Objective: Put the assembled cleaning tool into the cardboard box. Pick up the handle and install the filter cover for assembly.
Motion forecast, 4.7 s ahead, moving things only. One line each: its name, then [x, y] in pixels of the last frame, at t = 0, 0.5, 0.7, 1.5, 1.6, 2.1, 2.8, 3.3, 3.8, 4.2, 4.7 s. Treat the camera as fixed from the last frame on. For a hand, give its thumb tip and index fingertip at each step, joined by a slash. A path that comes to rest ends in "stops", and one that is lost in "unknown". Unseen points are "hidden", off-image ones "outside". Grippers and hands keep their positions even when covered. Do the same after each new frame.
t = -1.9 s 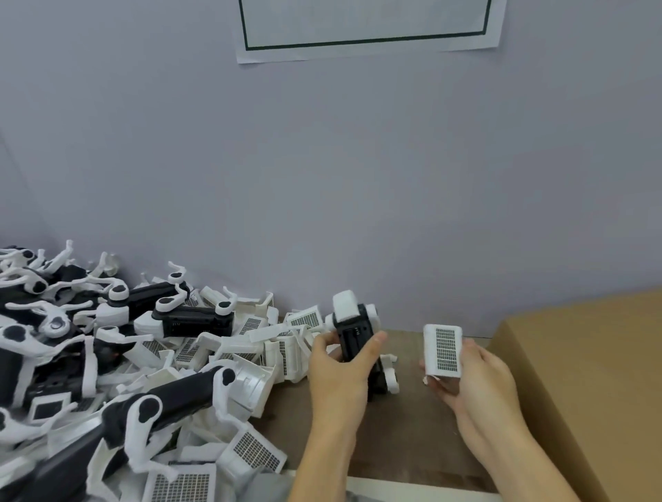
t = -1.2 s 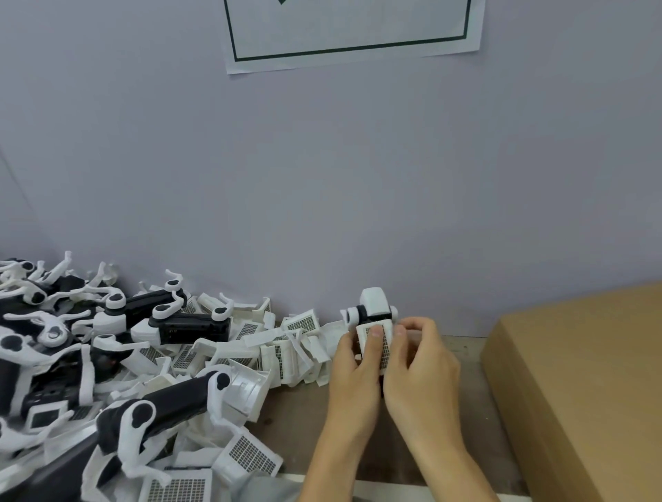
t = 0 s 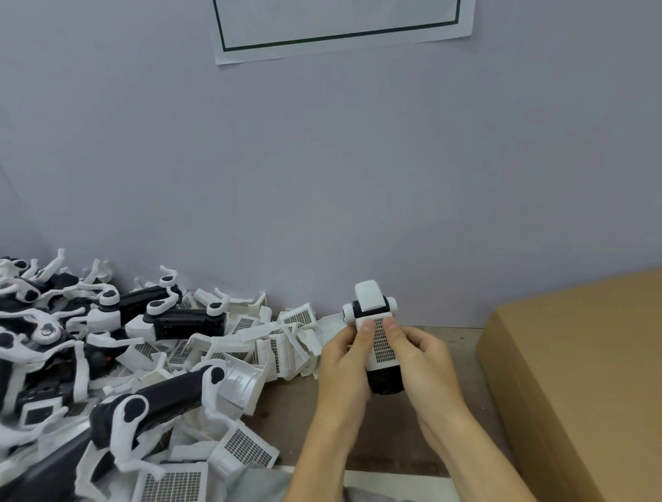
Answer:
black and white four-legged toy body: [378, 340] [383, 338] [376, 335] [386, 339] [384, 343] [387, 371] outside hidden hidden hidden hidden
black and white four-legged toy body: [179, 324] [179, 324] [179, 324] [179, 324] [179, 324] [179, 324] [179, 324] [179, 324] [200, 323] [240, 244] [360, 343]
white cover with grid pattern: [380, 342] [385, 340] [378, 335] [395, 321] [389, 322] [399, 355] hidden hidden hidden hidden hidden
left hand: [368, 320]/[389, 321] [382, 334]/[392, 327] [379, 326]/[384, 324] [332, 306]/[348, 297] [343, 314]/[353, 308] [337, 322]/[357, 323] [344, 321]/[364, 324] [331, 328]/[343, 319] [179, 352]/[193, 317] [245, 268]/[232, 242] [372, 348]/[332, 299]
right hand: [385, 317]/[368, 328] [393, 322]/[374, 323] [389, 319]/[374, 319] [422, 321]/[387, 338] [406, 324]/[386, 343] [407, 393]/[402, 394] [545, 269]/[519, 284] [371, 365]/[349, 362] [366, 369]/[343, 365] [368, 343]/[352, 330] [390, 312]/[381, 316]

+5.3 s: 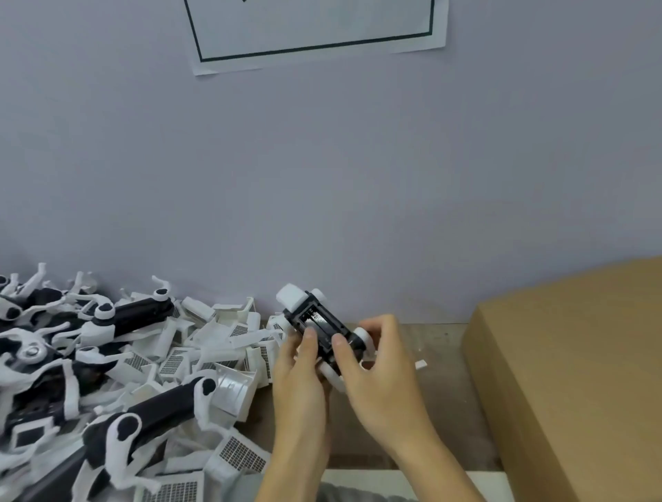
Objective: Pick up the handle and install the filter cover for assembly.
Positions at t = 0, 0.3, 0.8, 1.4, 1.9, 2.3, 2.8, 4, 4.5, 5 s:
black and white four-legged toy body: [320, 325] [333, 331] [369, 340] [366, 346] [354, 339] [325, 351] [344, 358] [340, 359] [342, 359] [260, 338]
left hand: [312, 329]/[327, 321] [331, 337]/[331, 323] [369, 346]/[371, 334] [360, 364]/[375, 347] [340, 344]/[349, 331] [313, 330]/[341, 343] [340, 342]/[351, 342] [336, 340]/[348, 338] [338, 339]/[348, 337] [251, 317]/[264, 310]
right hand: [337, 333]/[354, 333] [343, 368]/[357, 349] [348, 374]/[363, 366] [360, 354]/[384, 317] [377, 337]/[388, 319] [354, 350]/[337, 362] [347, 385]/[327, 367] [344, 394]/[324, 367] [344, 368]/[325, 364] [361, 379]/[354, 363]

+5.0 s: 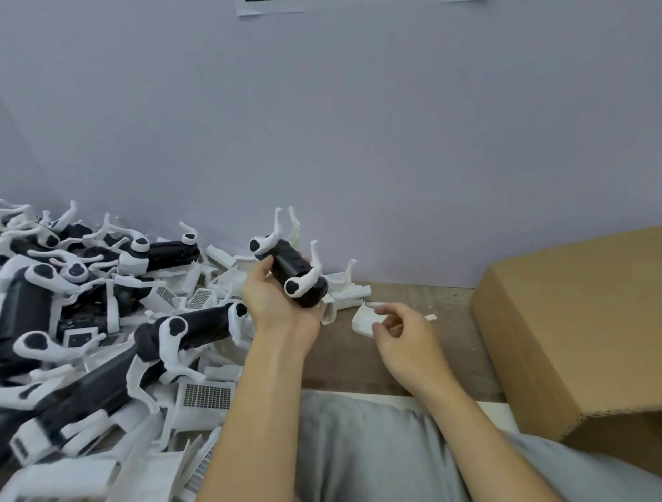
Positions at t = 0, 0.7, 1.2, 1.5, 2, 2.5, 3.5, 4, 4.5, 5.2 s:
black and white four-legged toy body: [290, 269] [333, 284] [341, 291] [374, 298] [367, 282] [381, 294] [379, 286] [381, 272] [353, 322] outside
white cover with grid pattern: [367, 321] [367, 321] [411, 343] [463, 291] [414, 281] [419, 290] [422, 277] [434, 254] [435, 298] outside
left hand: [280, 253]/[293, 247] [341, 278]/[341, 277] [345, 282]/[346, 273] [377, 291]/[376, 282] [367, 273]/[378, 273] [379, 279]/[389, 279] [374, 287]/[387, 280] [354, 263]/[370, 276] [341, 266]/[346, 270] [336, 264]/[363, 265]
right hand: [376, 321]/[370, 307] [393, 311]/[399, 297] [382, 322]/[392, 344] [432, 280]/[437, 288] [362, 298]/[371, 283] [387, 282]/[375, 283] [386, 289]/[388, 273] [376, 294]/[388, 274] [366, 349]/[358, 351] [643, 202]/[619, 195]

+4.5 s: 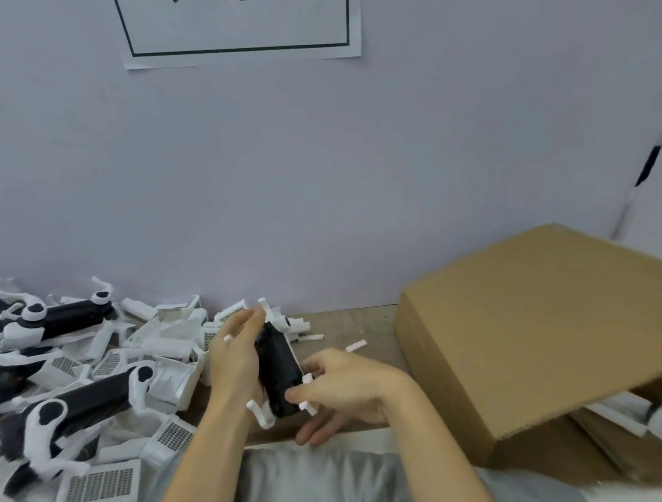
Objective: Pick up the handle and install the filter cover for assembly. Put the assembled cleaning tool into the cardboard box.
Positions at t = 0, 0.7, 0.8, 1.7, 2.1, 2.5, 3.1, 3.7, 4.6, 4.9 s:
black and white four-legged toy body: [276, 365] outside outside hidden hidden hidden hidden hidden hidden hidden
black and white four-legged toy body: [79, 406] [79, 406] [79, 406] [79, 406] [128, 312] [252, 347] [272, 320] [318, 329] [248, 332] [264, 325]
white cover with grid pattern: [293, 355] [656, 227] hidden hidden hidden hidden hidden hidden hidden hidden
left hand: [262, 308]/[267, 310] [254, 306]/[286, 302] [266, 309]/[293, 308] [137, 411]/[96, 392] [143, 331]/[138, 303] [276, 318]/[266, 337] [272, 315]/[277, 304] [313, 352]/[326, 318] [224, 311]/[271, 314] [238, 317]/[280, 319]
right hand: [287, 393]/[283, 395] [505, 225]/[487, 220] [449, 265]/[448, 277] [311, 350]/[285, 346] [308, 351]/[282, 348] [314, 332]/[293, 325] [258, 359]/[264, 340] [296, 309]/[314, 306] [280, 377]/[251, 354] [272, 343]/[261, 338]

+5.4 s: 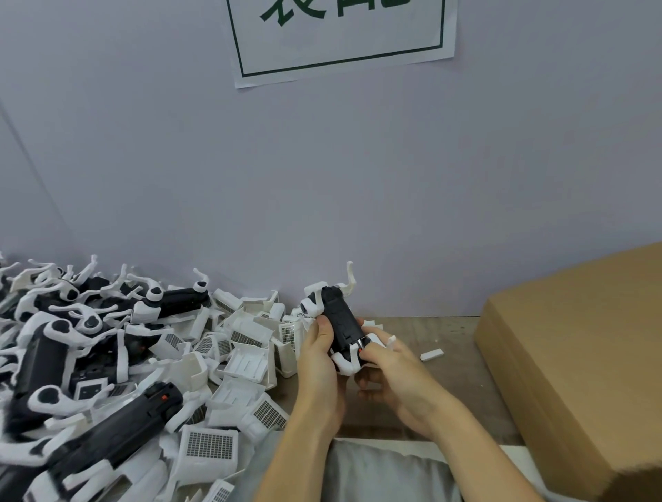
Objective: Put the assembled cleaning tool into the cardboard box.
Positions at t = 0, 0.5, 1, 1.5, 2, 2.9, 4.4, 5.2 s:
black and white four-legged toy body: [341, 324] [333, 327] [297, 335] [320, 338] [349, 333] [376, 339] [375, 325] [417, 316]
white cover with grid pattern: [360, 328] [360, 328] [360, 328] [363, 328] [391, 332] [377, 345] [373, 318] [429, 297]
left hand: [320, 317]/[352, 324] [313, 319]/[349, 326] [307, 304]/[312, 302] [338, 305]/[341, 315] [351, 311]/[360, 314] [370, 324]/[382, 324] [325, 301]/[338, 303] [321, 314]/[348, 315]
right hand: [351, 349]/[340, 335] [343, 356]/[332, 344] [385, 344]/[369, 329] [366, 324]/[365, 332] [373, 325]/[385, 311] [378, 320]/[363, 336] [387, 323]/[379, 313] [440, 323]/[452, 343]

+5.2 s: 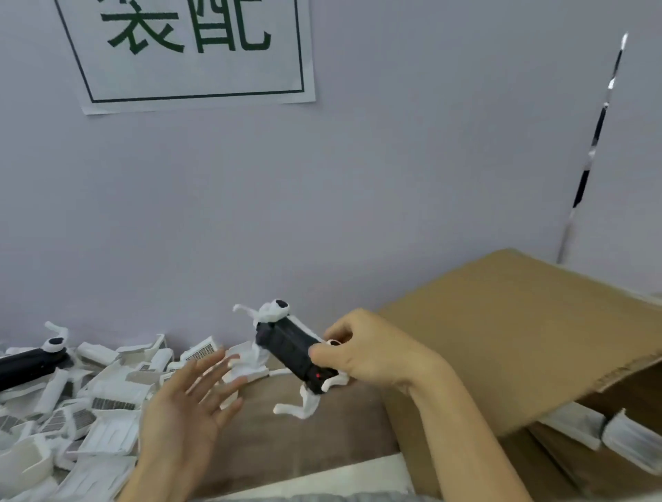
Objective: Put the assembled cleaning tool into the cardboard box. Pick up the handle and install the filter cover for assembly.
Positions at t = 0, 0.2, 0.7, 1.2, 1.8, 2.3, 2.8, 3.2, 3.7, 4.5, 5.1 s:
black and white four-legged toy body: [293, 349] [411, 214] hidden hidden hidden hidden hidden hidden hidden hidden hidden
black and white four-legged toy body: [26, 367] [26, 367] [26, 367] [26, 367] [53, 319] [230, 380] [268, 334] [221, 359] [250, 351] [191, 358] [227, 359]
left hand: [202, 358]/[233, 354] [204, 368]/[228, 364] [243, 382]/[258, 375] [135, 349]/[130, 322] [77, 327]/[35, 314] [209, 380]/[210, 362] [221, 338]/[215, 350] [220, 343]/[233, 349] [246, 369]/[257, 357] [188, 335]/[207, 346] [201, 359]/[232, 353]
right hand: [315, 353]/[332, 368] [420, 224]/[402, 242] [288, 370]/[276, 384] [263, 401]/[245, 402] [267, 381]/[248, 384] [235, 399]/[222, 340] [250, 358]/[270, 358] [212, 408]/[220, 372] [231, 382]/[245, 335] [273, 363]/[254, 367] [235, 377]/[224, 387]

